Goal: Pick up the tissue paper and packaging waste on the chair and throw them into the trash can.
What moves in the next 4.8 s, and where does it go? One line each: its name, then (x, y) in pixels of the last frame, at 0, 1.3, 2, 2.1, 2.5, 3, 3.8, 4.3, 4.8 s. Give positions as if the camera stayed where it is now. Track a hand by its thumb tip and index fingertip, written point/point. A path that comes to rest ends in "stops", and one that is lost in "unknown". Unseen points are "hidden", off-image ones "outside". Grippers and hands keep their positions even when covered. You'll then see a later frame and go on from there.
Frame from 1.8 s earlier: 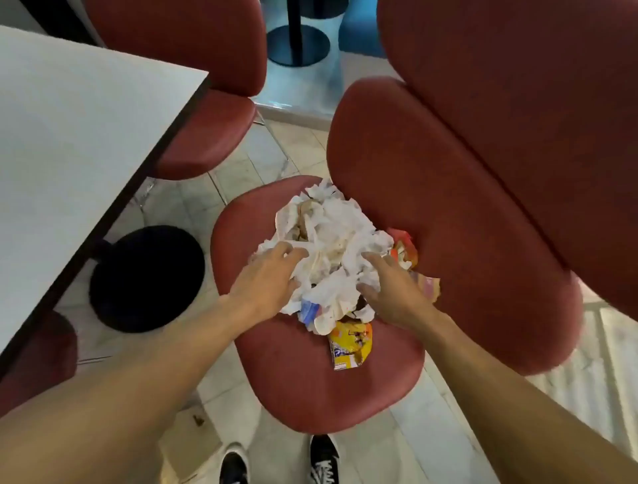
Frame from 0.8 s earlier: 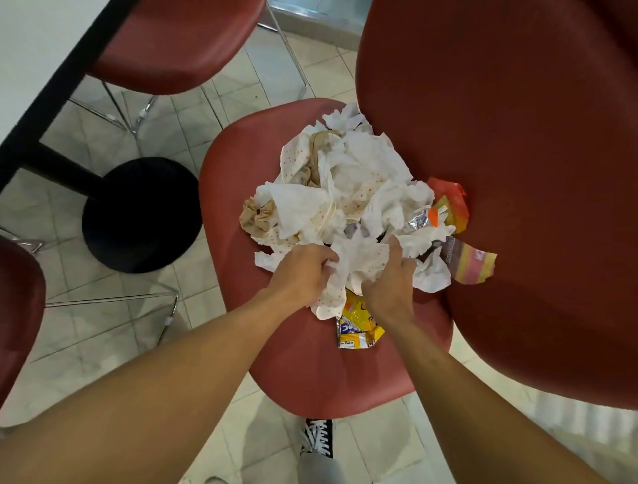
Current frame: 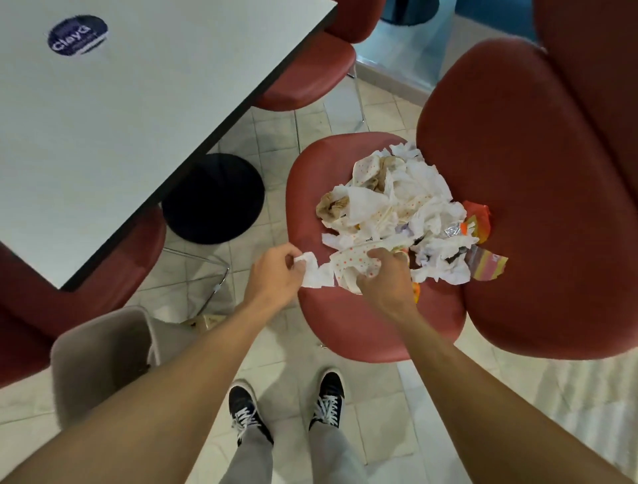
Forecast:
small white tissue: (315, 271) (112, 356) (148, 351) (148, 351) (148, 351) (148, 351) (148, 351) hidden hidden
small blue wrapper: (359, 264) (359, 264) (359, 264) (359, 264) (354, 269) (356, 281) (297, 276) (174, 330) (115, 380)
dotted paper scrap: hidden (377, 271) (377, 271) (377, 271) (378, 270) (374, 275) (324, 258) (169, 317) (90, 366)
left hand: (300, 259)/(304, 261) (77, 361)/(75, 354) (282, 289)/(285, 279) (309, 282)/(312, 273) (354, 267)/(358, 257) (365, 262)/(366, 258) (282, 259)/(280, 262) (106, 343)/(105, 346) (50, 387)/(41, 393)
right hand: (359, 272)/(369, 250) (132, 347)/(147, 313) (338, 297)/(347, 273) (361, 295)/(369, 273) (382, 275)/(394, 257) (386, 269)/(393, 253) (332, 264)/(330, 258) (170, 316)/(168, 309) (83, 365)/(89, 350)

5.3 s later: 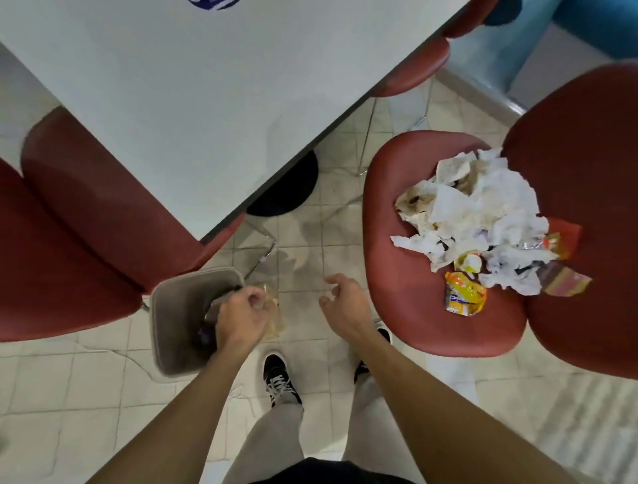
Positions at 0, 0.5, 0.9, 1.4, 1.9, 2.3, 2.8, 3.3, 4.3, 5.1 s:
crumpled white tissue: (413, 244) (413, 244) (427, 246) (423, 255) (423, 249) (382, 258) (251, 291) (163, 332) (251, 313) hidden
yellow pouch with white cap: (470, 262) (470, 262) (465, 261) (455, 268) (459, 266) (417, 263) (302, 282) (212, 315) hidden hidden
left hand: (274, 300)/(267, 300) (411, 271)/(405, 263) (441, 249)/(430, 231) (420, 250)/(417, 247) (416, 254)/(416, 252) (373, 270)/(372, 268) (244, 308)/(238, 303) (162, 345)/(159, 345) (343, 277)/(343, 273) (449, 268)/(462, 261)
right hand: (324, 296)/(326, 278) (458, 287)/(460, 271) (476, 264)/(483, 253) (469, 266)/(473, 256) (471, 266)/(476, 255) (416, 271)/(422, 258) (293, 300)/(300, 275) (196, 334)/(204, 302) (404, 294)/(415, 270) (473, 295)/(484, 278)

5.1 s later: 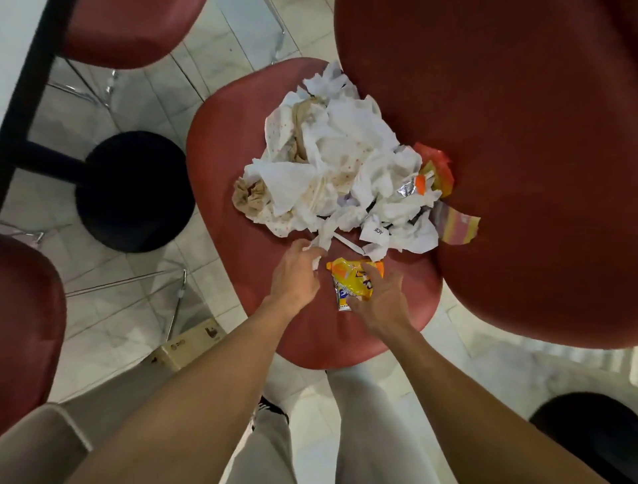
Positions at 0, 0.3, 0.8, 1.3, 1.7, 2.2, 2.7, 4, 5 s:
twisted white tissue strip: (325, 237) (328, 232) (303, 248) (198, 322) (54, 437) outside outside hidden hidden
yellow snack wrapper: (352, 280) (348, 280) (347, 283) (279, 317) (176, 376) (104, 418) (96, 423) stops
flat white tissue: (287, 184) (287, 184) (287, 184) (287, 184) (287, 184) (287, 184) (287, 184) (287, 184) (301, 204)
left hand: (312, 271)/(326, 253) (312, 269)/(328, 248) (304, 280)/(313, 273) (204, 371)/(214, 357) outside/(71, 476) outside outside (263, 253)/(264, 231) (275, 179)/(274, 172)
right hand: (346, 297)/(359, 262) (354, 291)/(351, 263) (364, 291)/(355, 275) (281, 355)/(276, 330) (137, 457)/(131, 429) outside outside (310, 255)/(315, 219) (319, 189)/(325, 156)

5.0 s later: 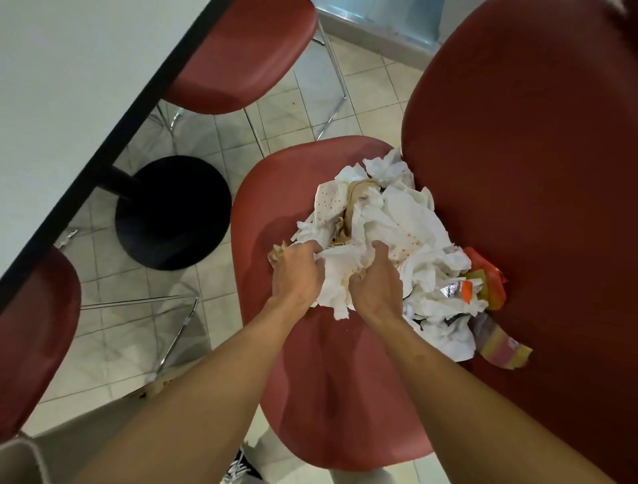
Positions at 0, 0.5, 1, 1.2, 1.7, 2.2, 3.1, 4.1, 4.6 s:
flat white tissue: (336, 276) (296, 306) (148, 403) (96, 430) (40, 483) (70, 475) stops
stained dotted napkin: (363, 261) (326, 310) (110, 437) outside outside outside hidden hidden hidden
crumpled brown napkin: (278, 254) (278, 254) (278, 254) (278, 254) (278, 254) (278, 254) (278, 254) (290, 257) (271, 283)
crumpled dotted tissue: hidden hidden hidden hidden hidden hidden (246, 343) (310, 288) (307, 284)
left hand: (319, 254)/(319, 245) (250, 320)/(262, 307) outside/(27, 475) outside outside outside (153, 404)/(153, 379) (294, 273)/(296, 261) (273, 296)/(279, 288)
right hand: (361, 274)/(373, 241) (327, 326)/(334, 299) (100, 463)/(109, 427) outside/(9, 476) outside outside (207, 395)/(223, 356) (309, 300)/(318, 278) (322, 299)/(316, 286)

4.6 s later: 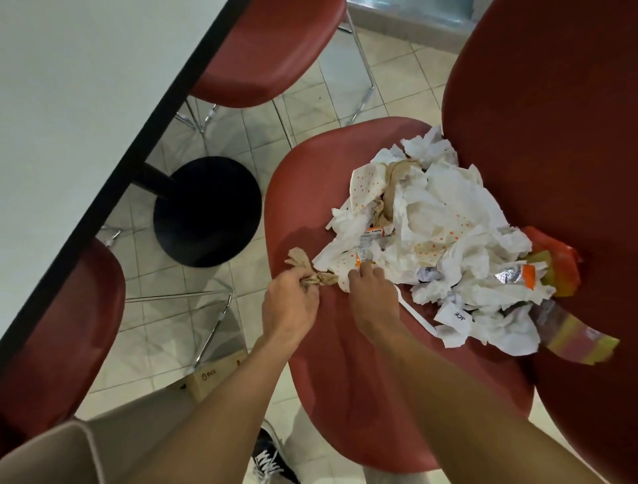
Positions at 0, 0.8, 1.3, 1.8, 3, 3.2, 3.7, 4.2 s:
crumpled brown napkin: (309, 269) (187, 377) outside outside hidden hidden hidden hidden
crumpled dotted tissue: (347, 270) (262, 335) (58, 438) outside hidden hidden hidden hidden
white tissue piece: hidden hidden hidden hidden hidden hidden (428, 188) (413, 206)
left hand: (313, 282)/(318, 274) (172, 388)/(178, 377) outside outside (318, 298)/(312, 273) (383, 244)/(377, 221) (449, 224)/(440, 196) (401, 227)/(412, 225)
right hand: (362, 287)/(355, 273) (265, 360)/(283, 332) (72, 456)/(99, 412) outside (403, 305)/(409, 280) (456, 251)/(465, 222) (471, 205)/(470, 190) (488, 216)/(475, 208)

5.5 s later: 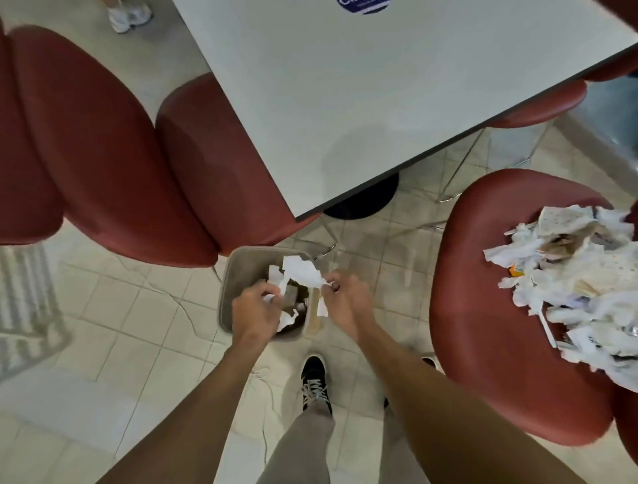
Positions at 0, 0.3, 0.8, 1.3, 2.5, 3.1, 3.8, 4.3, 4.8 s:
white tissue piece: (279, 295) (262, 302) hidden hidden hidden hidden hidden hidden hidden
white tissue sheet: (304, 273) (270, 280) (298, 281) hidden hidden hidden hidden hidden hidden
ragged white tissue: hidden hidden hidden hidden (597, 272) (473, 278) (275, 318) (255, 300) hidden
long white tissue: hidden hidden hidden hidden (619, 312) (526, 305) (313, 299) (284, 295) hidden
left hand: (278, 296)/(281, 294) (270, 302)/(266, 292) (361, 292)/(365, 284) (531, 296)/(539, 286) (594, 287)/(591, 281) (471, 292)/(476, 290) (276, 318)/(278, 315) (262, 302)/(264, 297) (374, 298)/(376, 295)
right hand: (328, 285)/(323, 280) (290, 297)/(294, 284) (428, 291)/(427, 282) (591, 314)/(587, 309) (633, 316)/(617, 305) (527, 318)/(514, 304) (314, 320)/(298, 313) (284, 309)/(280, 293) (421, 316)/(417, 302)

